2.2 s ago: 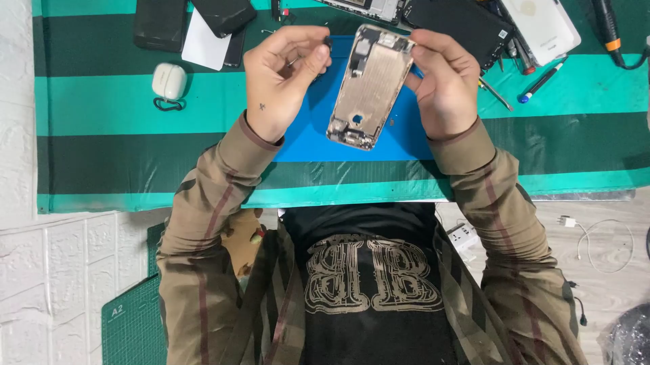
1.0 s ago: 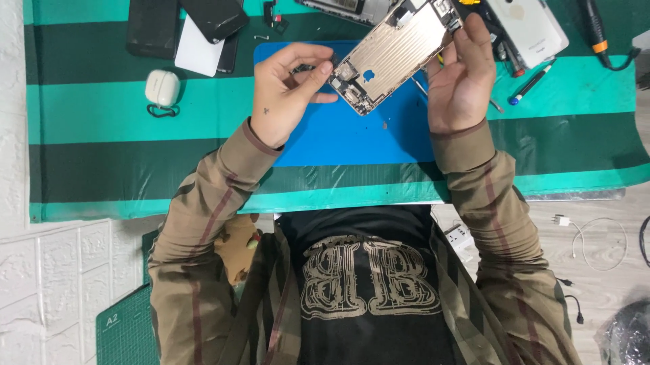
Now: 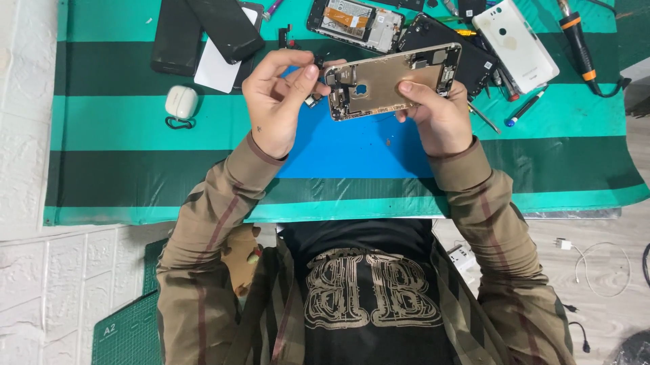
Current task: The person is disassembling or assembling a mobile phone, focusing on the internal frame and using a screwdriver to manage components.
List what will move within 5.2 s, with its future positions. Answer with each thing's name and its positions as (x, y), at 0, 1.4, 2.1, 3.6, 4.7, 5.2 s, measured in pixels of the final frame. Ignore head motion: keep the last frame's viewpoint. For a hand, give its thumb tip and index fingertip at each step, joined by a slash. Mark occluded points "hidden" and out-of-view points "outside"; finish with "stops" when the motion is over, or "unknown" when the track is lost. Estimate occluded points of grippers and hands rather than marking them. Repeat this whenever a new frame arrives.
gold phone back housing: (393, 82) (377, 92) (374, 94) (386, 74) (386, 75) (379, 74)
left hand: (313, 73)/(310, 59) (329, 72)/(319, 55) (320, 68)/(318, 66) (316, 71)/(316, 50) (323, 71)/(323, 68) (322, 68)/(319, 66)
right hand: (401, 87)/(404, 88) (376, 103)/(389, 94) (371, 103)/(385, 102) (389, 92)/(395, 89) (390, 93)/(401, 86) (383, 93)/(392, 83)

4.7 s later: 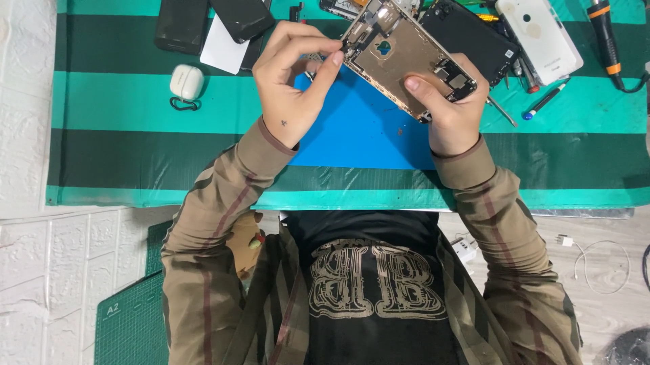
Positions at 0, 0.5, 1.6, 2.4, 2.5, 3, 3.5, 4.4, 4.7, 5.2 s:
gold phone back housing: (406, 59) (398, 58) (340, 69) (348, 62) (350, 52) (347, 57) (350, 50) stops
black precision screwdriver: hidden hidden (441, 15) (417, 18) (411, 6) (404, 18) (411, 10) outside outside outside
left hand: (339, 53)/(339, 49) (338, 49)/(335, 47) (328, 28)/(337, 17) (333, 18)/(346, 8) (346, 10)/(353, 2) (337, 14)/(346, 9) (345, 13)/(350, 8) (362, 15)/(356, 11) (361, 9)/(354, 9) (362, 17)/(351, 18)
right hand: (407, 79)/(419, 72) (399, 79)/(409, 68) (428, 16)/(425, 14) (408, 30)/outside (403, 24)/outside (401, 35)/(408, 12) (407, 25)/(417, 1) (399, 2)/outside (403, 3)/outside (389, 3)/outside

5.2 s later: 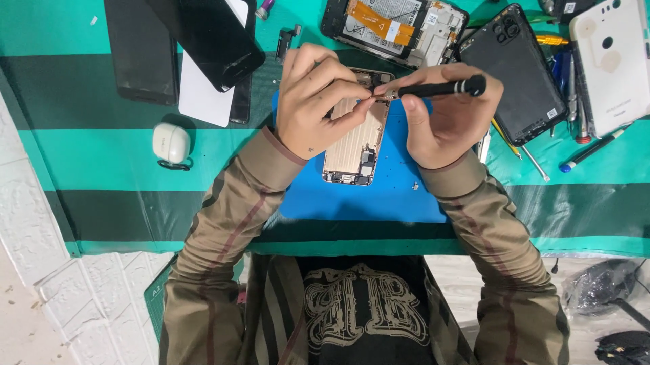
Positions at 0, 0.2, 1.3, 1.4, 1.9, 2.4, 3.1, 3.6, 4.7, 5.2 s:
gold phone back housing: (356, 130) (356, 130) (373, 175) (372, 173) (368, 170) (369, 170) (370, 172) (373, 186) (381, 176) (380, 177)
black precision screwdriver: (429, 90) (412, 107) (449, 68) (435, 83) (423, 81) (429, 80) (438, 82) (476, 97) stops
left hand: (377, 94)/(364, 95) (373, 90)/(361, 95) (372, 128)/(372, 123) (372, 132)/(369, 119) (369, 123)/(377, 133) (368, 123)/(376, 131) (365, 135)/(360, 125) (372, 148)/(369, 142) stops
right hand: (414, 103)/(452, 78) (392, 111)/(424, 98) (429, 102)/(471, 74) (417, 114)/(460, 86) (421, 109)/(451, 94) (425, 109)/(457, 92) (428, 110)/(459, 96) (449, 120)/(489, 104) (465, 119)/(526, 97) (466, 118)/(530, 101)

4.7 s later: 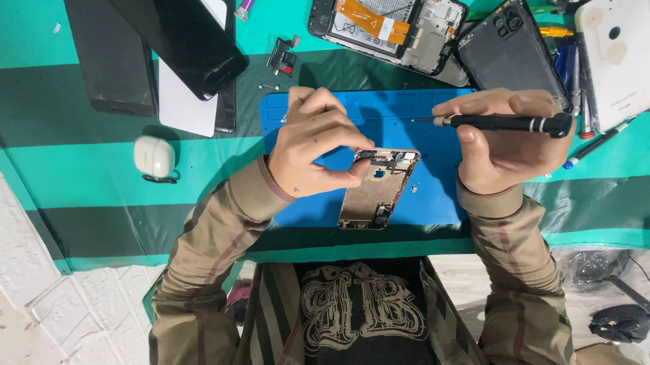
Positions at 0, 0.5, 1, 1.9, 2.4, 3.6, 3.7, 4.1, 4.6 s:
gold phone back housing: (378, 189) (378, 190) (378, 188) (384, 187) (384, 188) (407, 222) (423, 235) (445, 360) (458, 357)
black precision screwdriver: (493, 123) (488, 122) (491, 121) (510, 115) (503, 116) outside stops
left hand: (370, 154)/(368, 148) (372, 156)/(368, 152) (372, 153)/(366, 153) (375, 163)/(377, 157) (380, 166)/(369, 160) (399, 154)/(381, 159) (434, 181)/(413, 193) outside (507, 355)/outside
right hand: (467, 127)/(536, 109) (468, 125)/(541, 114) (467, 123)/(516, 105) (471, 121)/(518, 104) (468, 123)/(512, 104) (477, 122)/(492, 80) (468, 182)/(480, 102) (499, 279)/(499, 218) (502, 248)/(521, 237)

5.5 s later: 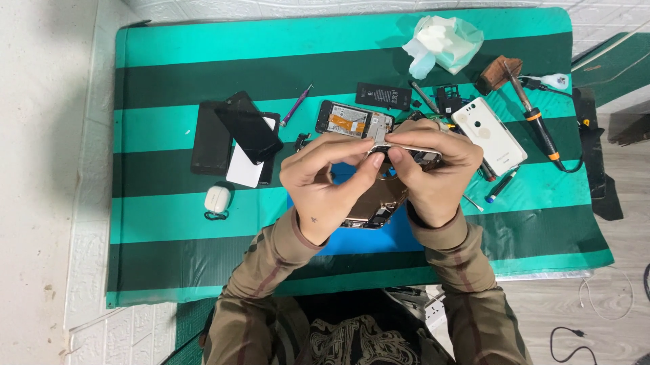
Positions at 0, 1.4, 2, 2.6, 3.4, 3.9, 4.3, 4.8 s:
gold phone back housing: (381, 188) (376, 184) (367, 179) (333, 217) (341, 214) stops
black precision screwdriver: (399, 154) (399, 154) (399, 154) (399, 154) (387, 108) (371, 133) (373, 133) (385, 119)
left hand: (381, 154)/(372, 139) (373, 144)/(369, 142) (366, 140)/(364, 138) (358, 191)/(355, 192) (358, 193)/(359, 193) (362, 189)/(358, 193) (360, 191)/(359, 193) (361, 198)/(364, 190)
right hand: (386, 142)/(391, 139) (385, 140)/(382, 139) (402, 150)/(374, 137) (405, 181)/(407, 170) (399, 162)/(409, 153) (378, 184)/(384, 179) (376, 183)/(382, 178) (395, 165)/(409, 153)

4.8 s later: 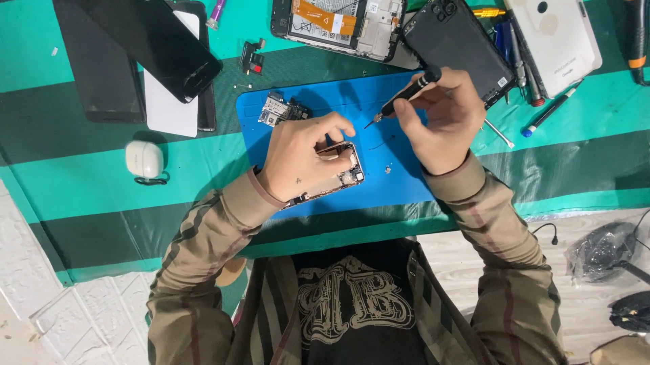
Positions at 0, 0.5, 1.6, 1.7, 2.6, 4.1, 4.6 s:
gold phone back housing: (321, 178) (323, 180) (323, 180) (323, 181) (324, 179) (356, 183) (354, 174)
black precision screwdriver: (403, 96) (406, 94) (406, 97) (406, 97) (458, 76) (477, 62) (480, 62)
left hand: (348, 148)/(351, 138) (351, 143)/(365, 143) (353, 144)/(365, 140) (353, 142)/(365, 140) (349, 138)/(350, 128) (380, 136)/(386, 132) (377, 125)/(383, 120)
right hand: (400, 101)/(425, 82) (404, 96)/(426, 76) (401, 96)/(423, 85) (401, 96)/(423, 85) (465, 70)/(500, 63) (472, 60)/(506, 59) (476, 58)/(508, 59)

